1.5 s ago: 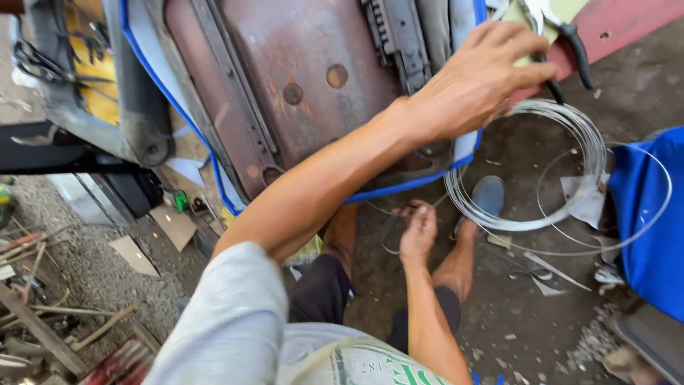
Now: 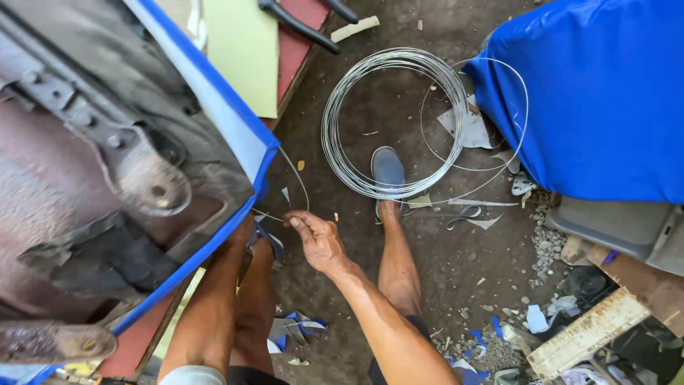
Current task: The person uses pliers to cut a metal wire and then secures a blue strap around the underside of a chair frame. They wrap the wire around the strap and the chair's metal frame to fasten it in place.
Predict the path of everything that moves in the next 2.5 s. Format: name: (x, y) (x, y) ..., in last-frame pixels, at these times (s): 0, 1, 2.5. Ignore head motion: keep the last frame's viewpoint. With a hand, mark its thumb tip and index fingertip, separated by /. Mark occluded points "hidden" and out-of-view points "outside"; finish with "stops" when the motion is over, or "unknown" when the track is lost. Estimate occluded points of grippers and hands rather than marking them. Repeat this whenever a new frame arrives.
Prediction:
coil of silver metal wire: (393, 125) (385, 132) (351, 156)
left hand: (279, 198)/(273, 183) outside/(330, 368) (282, 330)/(284, 330)
right hand: (292, 219)/(283, 217) (367, 282)/(371, 247) (366, 287)/(354, 283)

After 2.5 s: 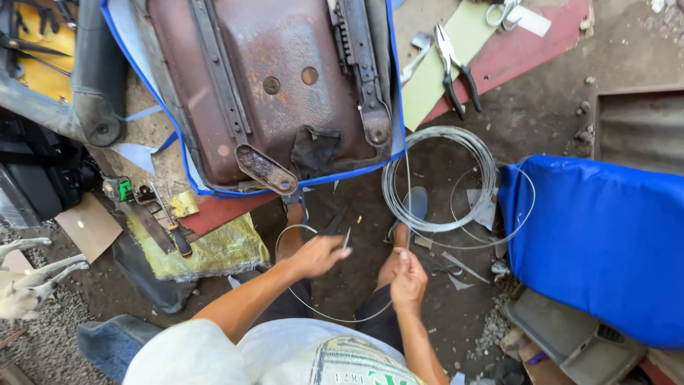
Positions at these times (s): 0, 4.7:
left hand: (348, 252)/(342, 255) (333, 204)/(341, 205)

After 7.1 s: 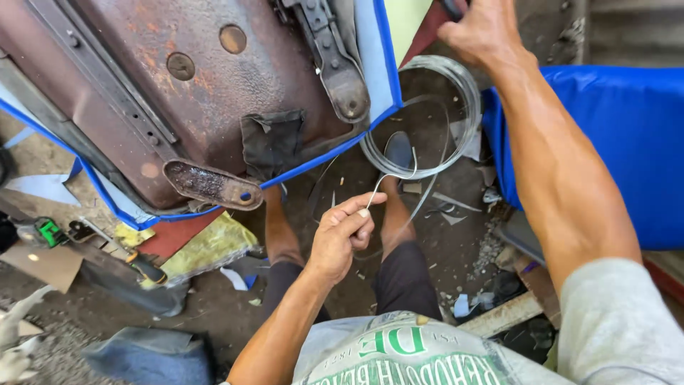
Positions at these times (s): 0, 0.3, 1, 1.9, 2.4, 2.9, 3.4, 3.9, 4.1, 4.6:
black-handled pliers: (453, 9) (466, 214) (418, 217) (451, 226) (520, 218) (519, 265) (510, 262) (479, 236) (518, 303) (486, 306)
coil of silver metal wire: (420, 118) (416, 119) (430, 141) (438, 155) (461, 171) (468, 168) (450, 166) (442, 154) (441, 160) (447, 154)
left hand: (370, 211)/(385, 199) (365, 189)/(375, 182) (390, 221)/(397, 216) (381, 197)/(395, 185) (435, 200)/(445, 181) (459, 211)/(469, 193) (446, 214)/(454, 200) (410, 213)/(424, 200) (412, 221)/(428, 207) (425, 243)/(439, 230)
right hand: (453, 37)/(467, 7) (467, 257)/(456, 249) (414, 247)/(418, 222) (463, 244)/(462, 214) (511, 264)/(515, 216) (506, 299)/(515, 232) (507, 302)/(502, 234) (510, 257)/(491, 214) (512, 344)/(483, 302) (505, 338)/(466, 299)

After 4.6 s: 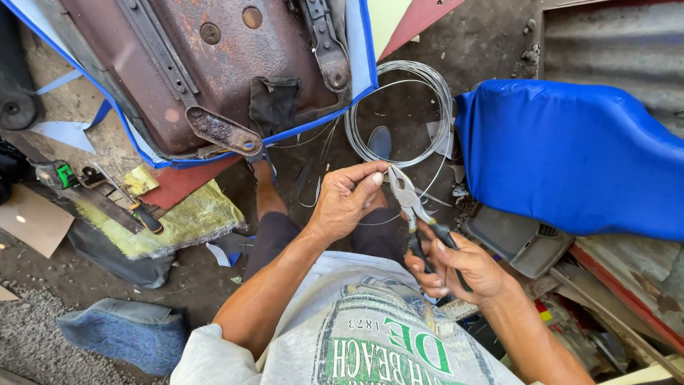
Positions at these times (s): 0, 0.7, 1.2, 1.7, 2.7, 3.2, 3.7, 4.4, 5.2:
black-handled pliers: (417, 216) (404, 204) (402, 193) (450, 1) stops
coil of silver metal wire: (399, 115) (396, 114) (396, 112) (396, 95) (431, 101) (406, 110) (398, 111) (437, 98) (425, 102)
left hand: (381, 178)/(391, 170) (374, 180)/(383, 176) (363, 169)/(373, 163) (361, 131)/(363, 124) outside outside outside (402, 61)/(399, 61) (369, 60)/(379, 72)
right hand: (431, 246)/(408, 223) (405, 237)/(407, 189) (401, 219)/(401, 177) (413, 52)/(437, 26) (389, 216)/(378, 226) (402, 228)/(393, 237) unknown

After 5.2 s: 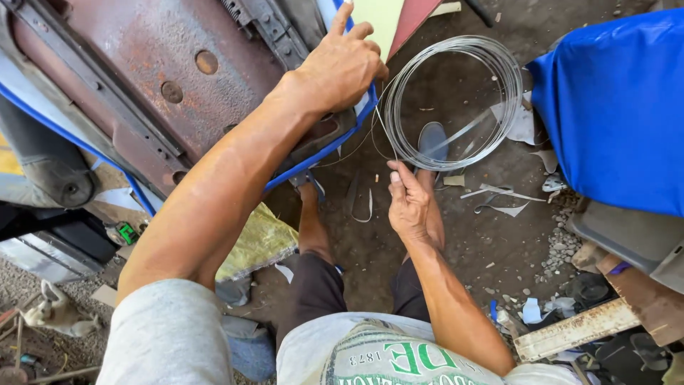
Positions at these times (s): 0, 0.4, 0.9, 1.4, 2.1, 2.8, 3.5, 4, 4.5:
coil of silver metal wire: (452, 104) (446, 105) (446, 103) (449, 107) (438, 106) (432, 106) (436, 104) (430, 107) (432, 109)
left hand: (364, 70)/(382, 80) (365, 70)/(364, 80) (368, 83)/(373, 96) (367, 84)/(365, 95) (379, 89)/(374, 88) (381, 95)/(381, 105) (378, 78)/(372, 89) (387, 80)/(383, 93) (388, 87)/(381, 93)
right hand: (397, 175)/(388, 165) (392, 182)/(386, 171) (394, 171)/(389, 159) (395, 161)/(388, 151) (383, 101)/(381, 115) (393, 116)/(385, 108) (433, 184)/(427, 180) (396, 127)/(393, 124) (393, 145)/(382, 151)

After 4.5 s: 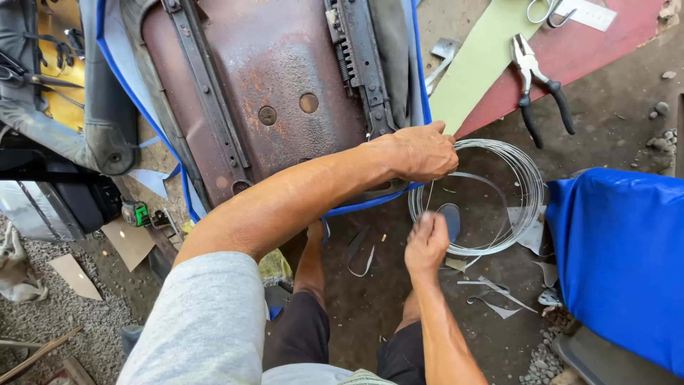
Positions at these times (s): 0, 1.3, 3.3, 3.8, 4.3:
coil of silver metal wire: (477, 197) (468, 191) (492, 180) (483, 179) (469, 178)
left hand: (445, 166)/(436, 170) (449, 145)/(442, 153) unknown
right hand: (431, 216)/(418, 218) (426, 210)/(420, 202) (432, 200)/(426, 198) (433, 189)/(434, 189) (423, 212)/(422, 209)

